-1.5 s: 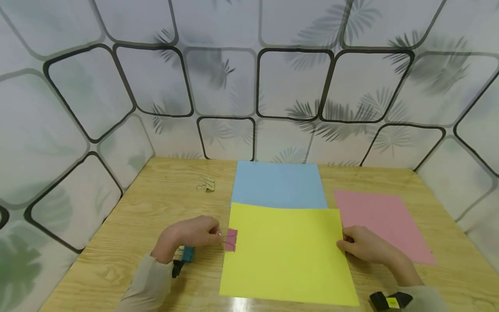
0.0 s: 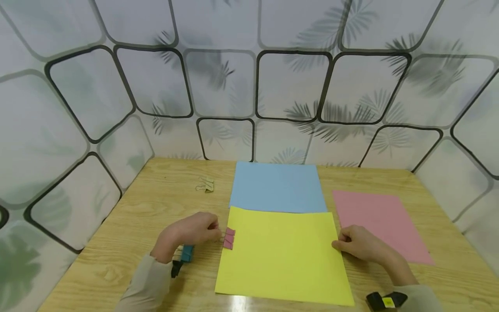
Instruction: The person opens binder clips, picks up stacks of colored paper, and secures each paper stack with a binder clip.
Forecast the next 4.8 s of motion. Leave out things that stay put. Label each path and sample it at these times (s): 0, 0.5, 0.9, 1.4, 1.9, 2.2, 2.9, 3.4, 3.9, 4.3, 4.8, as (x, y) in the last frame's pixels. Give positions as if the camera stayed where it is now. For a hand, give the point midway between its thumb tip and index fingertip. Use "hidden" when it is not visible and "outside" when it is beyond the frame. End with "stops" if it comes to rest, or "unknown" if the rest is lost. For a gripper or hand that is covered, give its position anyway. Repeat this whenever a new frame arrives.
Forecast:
left hand: (216, 232) (215, 232) (216, 232) (217, 230) (216, 229) (214, 229) (213, 228) (214, 229) (211, 225) (190, 214) (176, 235)
right hand: (337, 247) (337, 247) (337, 247) (337, 241) (318, 204) (305, 190) (288, 178) (288, 182) stops

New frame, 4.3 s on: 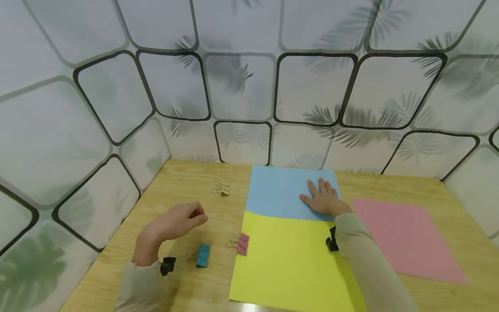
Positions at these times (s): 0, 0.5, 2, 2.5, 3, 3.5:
teal binder clip: (203, 256) (203, 256) (214, 193) (216, 191) (224, 195) (223, 197)
left hand: (207, 219) (193, 239) (210, 198) (214, 194) (220, 199) (221, 202)
right hand: (305, 187) (305, 188) (306, 187) (308, 186) (315, 187) (324, 186)

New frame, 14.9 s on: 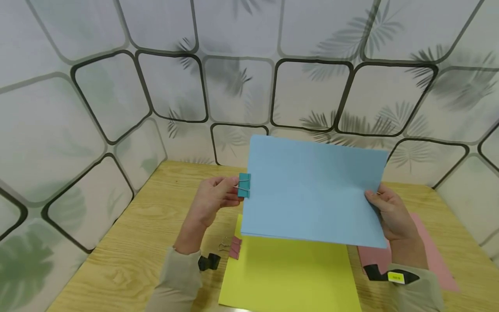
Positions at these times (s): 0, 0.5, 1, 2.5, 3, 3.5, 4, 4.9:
blue paper stack: hidden (315, 190) (317, 190) (315, 191) (315, 190) (312, 190) (308, 188) (300, 188)

